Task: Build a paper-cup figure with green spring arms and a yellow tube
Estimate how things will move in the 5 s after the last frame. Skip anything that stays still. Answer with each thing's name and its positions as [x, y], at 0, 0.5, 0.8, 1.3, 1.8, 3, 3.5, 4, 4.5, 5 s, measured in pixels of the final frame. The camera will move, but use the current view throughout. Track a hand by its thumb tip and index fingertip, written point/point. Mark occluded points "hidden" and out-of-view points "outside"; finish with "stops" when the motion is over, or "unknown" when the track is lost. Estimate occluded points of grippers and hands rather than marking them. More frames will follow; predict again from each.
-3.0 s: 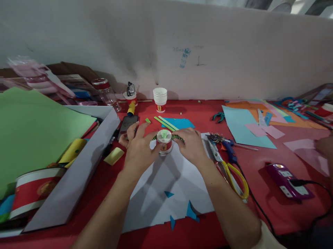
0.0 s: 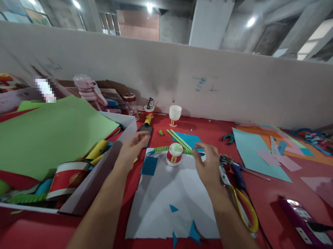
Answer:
pale yellow paper tube: [135, 160] [135, 160] [135, 160] [135, 160] [135, 160] [135, 160] [135, 160] [136, 140] [178, 155] [182, 154]
left hand: [150, 137]/[149, 135] [162, 156]/[165, 141] [168, 156]/[168, 144] [173, 155]/[174, 144] [171, 155]/[171, 141] [164, 150]/[169, 146] [132, 137]/[135, 136] [139, 143]/[140, 133] [179, 164]/[178, 141] [180, 162]/[178, 147]
right hand: [193, 149]/[194, 147] [172, 155]/[183, 138] [183, 156]/[188, 146] [185, 153]/[181, 151] [184, 153]/[182, 148] [176, 156]/[178, 146] [215, 146]/[209, 155] [211, 150]/[205, 159] [181, 161]/[183, 148] [184, 161]/[187, 151]

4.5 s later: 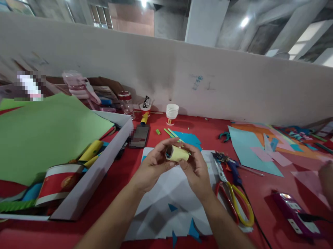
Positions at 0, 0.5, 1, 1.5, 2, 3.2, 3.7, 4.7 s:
pale yellow paper tube: [177, 154] [181, 153] [178, 153] [179, 157] [177, 154] [183, 139] [178, 141] [177, 142]
left hand: [178, 163]/[176, 140] [179, 161]/[176, 146] [178, 157]/[172, 151] [175, 154]/[176, 158] [173, 153]/[173, 160] [176, 143]/[179, 132] [175, 143]/[175, 135] [178, 143]/[181, 139]
right hand: [180, 160]/[182, 146] [183, 160]/[186, 149] [181, 162]/[182, 153] [178, 162]/[180, 154] [176, 161]/[184, 150] [186, 146]/[186, 144] [192, 149]/[190, 143] [186, 150]/[183, 143]

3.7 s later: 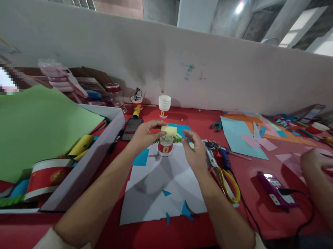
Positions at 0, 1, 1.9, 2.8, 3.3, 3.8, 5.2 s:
pale yellow paper tube: [169, 131] [169, 132] [168, 131] [186, 137] [192, 134] [191, 121] [166, 123]
left hand: [167, 133]/[167, 125] [170, 132]/[172, 129] [157, 119]/[170, 122] [164, 116]/[164, 118] [154, 137]/[156, 140] [134, 138]/[132, 135] [126, 133]/[120, 127]
right hand: [184, 138]/[182, 132] [178, 139]/[175, 133] [179, 141]/[175, 137] [192, 134]/[189, 132] [194, 138]/[190, 133] [192, 126]/[187, 116] [169, 130]/[167, 122]

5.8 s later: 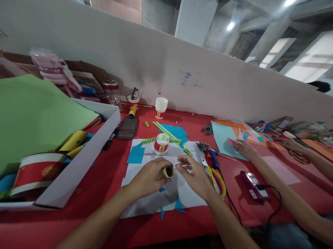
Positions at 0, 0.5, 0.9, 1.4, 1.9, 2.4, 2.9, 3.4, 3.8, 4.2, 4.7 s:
red paper cup figure with green spring arms: [161, 144] [161, 144] [163, 144] [160, 132] [143, 127] [147, 130] [149, 133] stops
blue hot glue gun: [212, 154] [212, 154] [212, 154] [212, 152] [213, 144] [191, 142] [189, 145] [187, 147] [190, 145] stops
left hand: [167, 180]/[173, 172] [157, 161]/[157, 154] [166, 149]/[163, 140] [159, 133]/[153, 128] [132, 123]/[138, 126] [137, 126]/[143, 127] [141, 128]/[148, 128] [140, 128]/[148, 127] [139, 128]/[147, 127] [142, 129]/[150, 128] [139, 127]/[147, 126]
right hand: [177, 164]/[176, 160] [186, 164]/[182, 162] [203, 159]/[200, 156] [214, 157]/[213, 154] [212, 151]/[214, 153] [180, 150]/[176, 148] [180, 153]/[175, 152] [178, 154]/[173, 150] [181, 152]/[176, 147] [182, 152]/[177, 155] [181, 152]/[175, 148]

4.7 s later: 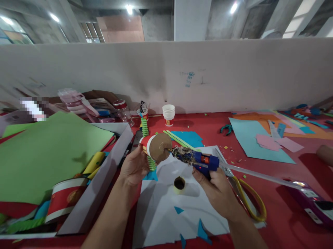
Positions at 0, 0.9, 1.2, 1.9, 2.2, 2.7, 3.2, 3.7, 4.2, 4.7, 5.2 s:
pale yellow paper tube: [179, 185] [179, 185] [179, 185] [179, 185] [185, 150] [176, 149] [173, 151] [183, 144] [177, 150] stops
blue hot glue gun: [201, 160] [200, 163] [216, 151] [232, 157] stops
left hand: [146, 143]/[154, 141] [146, 144]/[154, 139] [143, 143]/[148, 139] [139, 141]/[143, 138] [142, 143]/[146, 140] [145, 144]/[153, 140] [148, 146]/[155, 142] [144, 143]/[152, 139] [146, 144]/[154, 139] [149, 147]/[157, 141] [148, 146]/[155, 141]
right hand: [192, 168]/[186, 162] [191, 170]/[186, 164] [208, 153]/[205, 159] [192, 179]/[191, 164] [182, 160]/[182, 149] [176, 156]/[180, 141] [173, 157]/[175, 144] [183, 150]/[188, 138] [178, 156]/[179, 141] stops

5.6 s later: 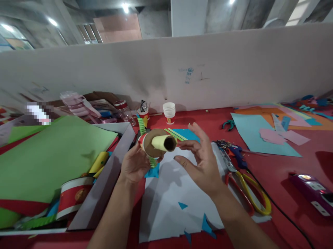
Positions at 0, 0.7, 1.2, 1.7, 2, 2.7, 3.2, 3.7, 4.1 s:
red paper cup figure with green spring arms: [152, 143] [139, 141] [146, 143] [147, 136] [158, 140] [158, 140] [157, 145] [154, 148] [152, 144]
pale yellow paper tube: [164, 143] [129, 135] [159, 141] [148, 128] [159, 131] [160, 132] [159, 140] [150, 150] [151, 142]
blue hot glue gun: [235, 151] [235, 151] [235, 151] [242, 145] [233, 146] [201, 150] [201, 144] [193, 141] [197, 145]
left hand: [144, 141]/[151, 137] [142, 144]/[147, 139] [135, 143]/[142, 135] [144, 141]/[151, 141] [155, 145]/[163, 146] [155, 144]/[162, 148] [153, 145]/[162, 147] [152, 144]/[162, 145] [151, 144]/[158, 145]
right hand: [176, 157]/[192, 126] [183, 151]/[183, 138] [232, 154]/[234, 154] [236, 151]/[240, 154] [225, 157]/[223, 161] [198, 159]/[196, 156] [198, 155]/[196, 151] [188, 153]/[186, 146] [193, 157]/[190, 148]

